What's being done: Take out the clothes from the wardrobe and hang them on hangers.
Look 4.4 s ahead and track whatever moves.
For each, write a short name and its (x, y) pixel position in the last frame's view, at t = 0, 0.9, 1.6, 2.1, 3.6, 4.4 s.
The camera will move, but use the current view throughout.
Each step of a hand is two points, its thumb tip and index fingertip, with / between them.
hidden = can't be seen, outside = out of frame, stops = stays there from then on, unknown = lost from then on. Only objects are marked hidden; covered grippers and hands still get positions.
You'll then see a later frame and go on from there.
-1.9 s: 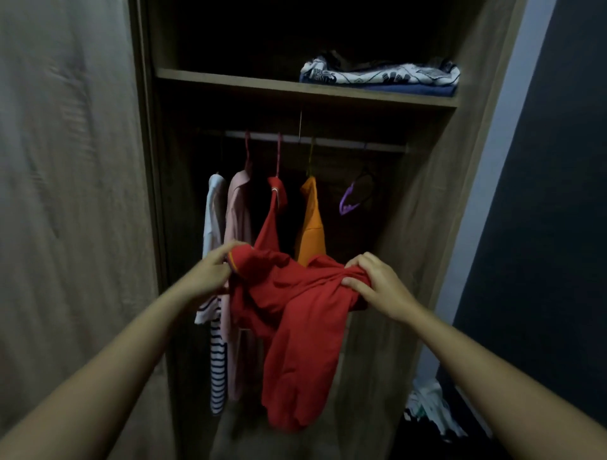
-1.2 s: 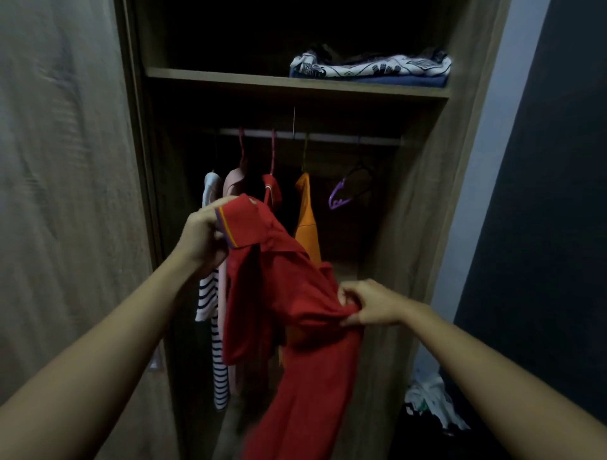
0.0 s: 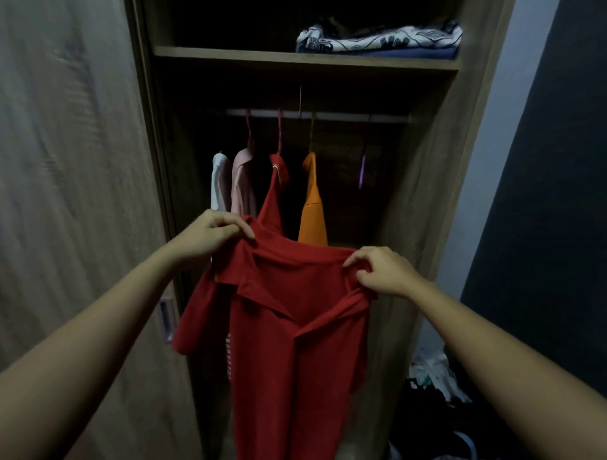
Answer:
red polo shirt with yellow-trimmed collar: (289, 341) (303, 337) (323, 333) (399, 297) (390, 301) (355, 314)
purple plastic hanger: (363, 168) (363, 168) (363, 168) (363, 168) (341, 167) (332, 221)
left hand: (238, 232)/(254, 241) (233, 251)/(236, 251) (284, 253)/(290, 252) (353, 197)/(357, 201) (303, 205)/(312, 205) (304, 240)/(302, 247)
right hand: (358, 270)/(343, 264) (379, 256)/(367, 251) (408, 249)/(392, 242) (410, 218)/(410, 207) (409, 222)/(413, 208) (363, 227)/(353, 209)

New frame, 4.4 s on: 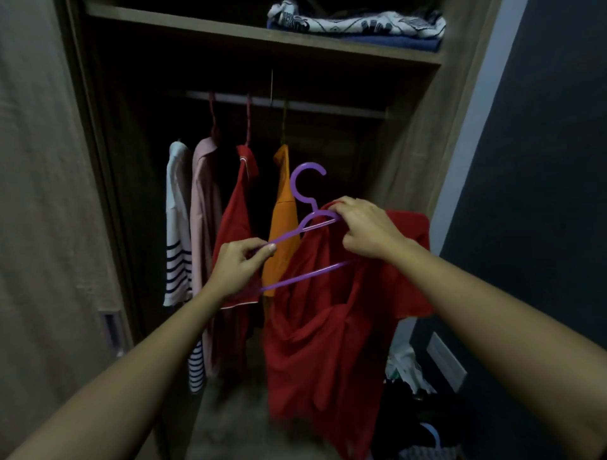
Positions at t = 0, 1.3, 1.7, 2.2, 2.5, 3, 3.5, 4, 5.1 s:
red polo shirt with yellow-trimmed collar: (332, 327) (325, 350) (322, 356) (299, 351) (281, 348) (288, 339) (291, 367) (345, 270) (366, 230)
purple plastic hanger: (313, 237) (334, 258) (340, 242) (299, 232) (296, 230) (296, 212) (345, 216) (346, 171) (340, 136)
orange shirt on a green hanger: (283, 223) (283, 223) (283, 223) (283, 223) (283, 223) (283, 223) (283, 223) (282, 240) (305, 215)
left hand: (276, 246)/(274, 253) (234, 285)/(251, 270) (272, 266)/(264, 231) (246, 243)/(249, 234) (228, 227)/(230, 246) (228, 228)/(214, 240) (342, 251)/(314, 253) (305, 165)/(271, 151) (326, 179)/(305, 149)
right hand: (341, 231)/(330, 211) (348, 256)/(359, 254) (349, 237)/(359, 247) (356, 223)/(345, 230) (358, 236)/(352, 242) (336, 219)/(342, 193) (334, 219)/(327, 232) (349, 194)/(342, 192) (352, 152)/(351, 149)

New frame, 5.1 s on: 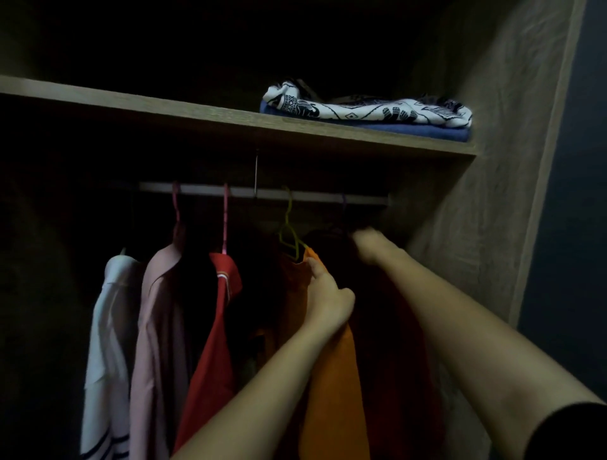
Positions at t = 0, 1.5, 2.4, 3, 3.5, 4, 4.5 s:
red polo shirt with yellow-trimmed collar: (394, 351) (378, 389) (378, 389) (378, 389) (378, 389) (378, 389) hidden
orange shirt on a green hanger: (327, 365) (317, 385) (316, 374) (316, 374) (316, 374) hidden hidden
left hand: (342, 293)/(306, 252) outside outside outside outside outside outside
right hand: (360, 247)/(356, 242) outside outside outside outside outside outside

